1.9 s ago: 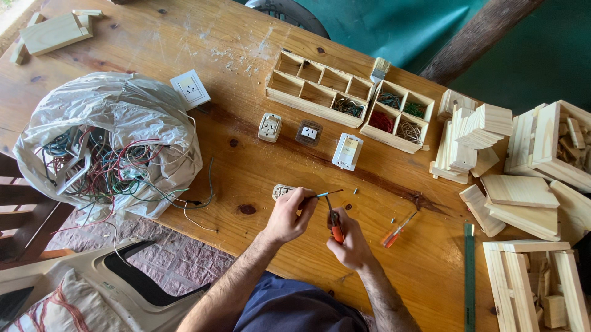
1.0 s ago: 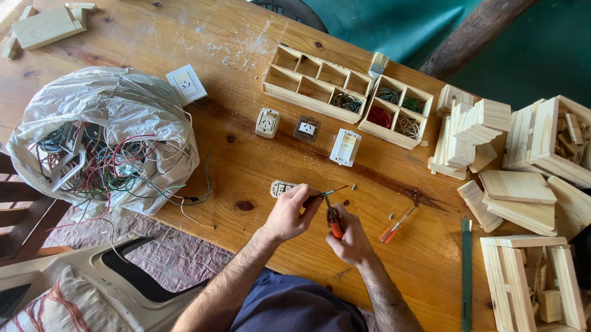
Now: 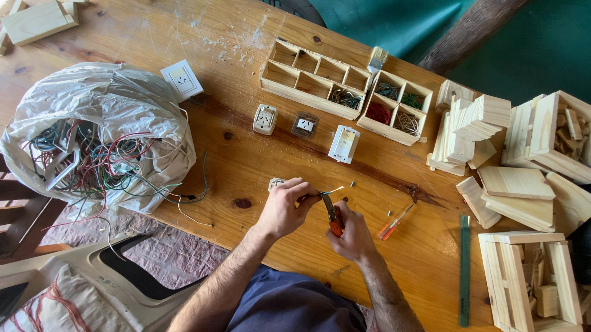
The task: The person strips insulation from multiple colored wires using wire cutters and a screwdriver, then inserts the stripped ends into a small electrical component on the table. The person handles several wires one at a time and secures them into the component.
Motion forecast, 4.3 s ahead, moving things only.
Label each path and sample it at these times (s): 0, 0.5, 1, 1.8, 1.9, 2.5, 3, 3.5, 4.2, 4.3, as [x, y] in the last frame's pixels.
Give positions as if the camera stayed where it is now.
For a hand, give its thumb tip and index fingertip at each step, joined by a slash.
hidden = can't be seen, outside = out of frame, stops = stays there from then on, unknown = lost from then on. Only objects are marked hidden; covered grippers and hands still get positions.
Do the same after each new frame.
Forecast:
right hand: [335, 228]/[335, 222] [329, 229]/[329, 222] [331, 228]/[331, 223] [327, 231]/[327, 225] [327, 230]/[327, 224] [329, 231]/[329, 226] [324, 233]/[319, 223] stops

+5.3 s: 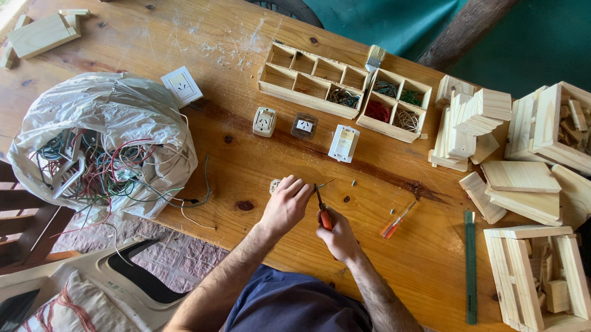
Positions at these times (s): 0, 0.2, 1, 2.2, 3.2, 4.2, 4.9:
orange-handled wire cutters: [324, 214] [324, 214] [323, 216] [328, 216] [330, 220] stops
left hand: [311, 190]/[309, 193] [314, 189]/[311, 190] [312, 190]/[310, 193] [316, 195]/[311, 202] [323, 204]/[299, 210] [314, 194]/[316, 200] [313, 199]/[317, 203]

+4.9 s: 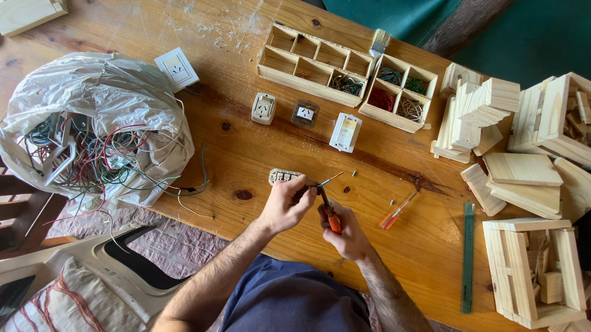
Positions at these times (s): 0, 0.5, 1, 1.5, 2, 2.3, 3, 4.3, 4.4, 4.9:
left hand: [314, 190]/[317, 194] [314, 189]/[316, 192] [311, 186]/[310, 191] [312, 183]/[307, 186] [310, 185]/[311, 199] [310, 186]/[306, 190] [313, 185]/[310, 196] [305, 185]/[306, 185] [303, 185]/[305, 185] [312, 180]/[310, 179]

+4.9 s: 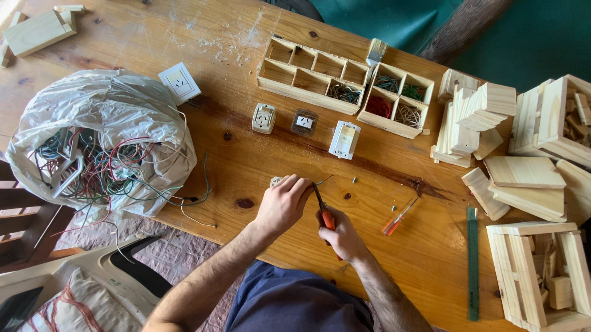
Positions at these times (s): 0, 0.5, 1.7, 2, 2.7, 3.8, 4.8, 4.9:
orange-handled wire cutters: [326, 214] [327, 214] [331, 223] [331, 223] [332, 224] [330, 222] [336, 228] [336, 227]
short blue-insulated copper wire: [318, 184] [322, 188] [326, 200] stops
left hand: [312, 187]/[310, 186] [312, 191]/[314, 193] [314, 195]/[314, 212] [319, 191]/[312, 217] [317, 197]/[318, 211] [314, 201]/[316, 204] [331, 212]/[302, 221] [331, 213]/[300, 222]
right hand: [321, 232]/[319, 226] [328, 229]/[329, 225] [329, 228]/[329, 221] [330, 227]/[330, 221] [329, 228]/[329, 221] [328, 227]/[329, 219] [325, 230]/[330, 231] [327, 230]/[332, 230]

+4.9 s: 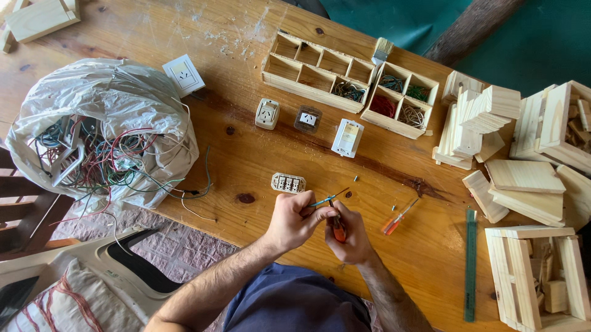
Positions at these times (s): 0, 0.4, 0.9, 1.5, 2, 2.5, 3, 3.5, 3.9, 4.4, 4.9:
orange-handled wire cutters: [337, 225] [339, 227] [339, 225] [335, 216] [337, 221] [353, 209] [335, 214] [338, 213] [335, 213] [345, 210] [337, 213]
short blue-insulated copper wire: [326, 199] [324, 203] [324, 201] [324, 190] [321, 195] [313, 186] [317, 184] [322, 183] [323, 184] [307, 187] [325, 183]
left hand: [334, 210]/[302, 218] [335, 211]/[298, 216] [332, 205]/[318, 198] [327, 194]/[322, 194] [328, 195]/[303, 204] [330, 203]/[290, 196] [335, 207]/[299, 196] [337, 205]/[314, 189] [334, 200]/[326, 188] [327, 197]/[314, 188] [320, 186]/[323, 188]
right hand: [328, 227]/[333, 227] [326, 230]/[331, 229] [327, 229]/[330, 227] [330, 231]/[331, 222] [328, 231]/[330, 224] [341, 218]/[344, 210] [329, 226]/[329, 218] [331, 224]/[331, 220] stops

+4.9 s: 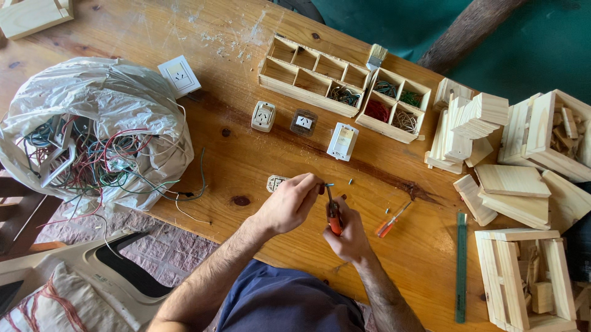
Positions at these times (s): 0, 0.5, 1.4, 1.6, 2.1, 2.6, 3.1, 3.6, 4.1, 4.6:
orange-handled wire cutters: [333, 215] [332, 218] [335, 221] [337, 219] [343, 205] [353, 212] stops
short blue-insulated copper wire: [322, 185] [322, 191] [300, 192] [300, 191] [296, 172] [301, 176] [309, 188] [313, 194] [294, 206] [288, 190]
left hand: [317, 188]/[320, 191] [320, 194]/[322, 195] [324, 196]/[313, 191] [329, 199]/[310, 191] [297, 180]/[303, 171] [301, 176]/[303, 176] [311, 185]/[309, 183] [315, 190]/[312, 188] [288, 200]/[287, 200] [277, 190]/[277, 187]
right hand: [330, 230]/[329, 222] [331, 229]/[331, 223] [331, 232]/[332, 225] [331, 229]/[332, 222] [338, 221]/[345, 218] [348, 227]/[358, 214] [339, 220]/[362, 203] [316, 206]/[318, 199] [302, 213]/[301, 211] [298, 194]/[297, 193]

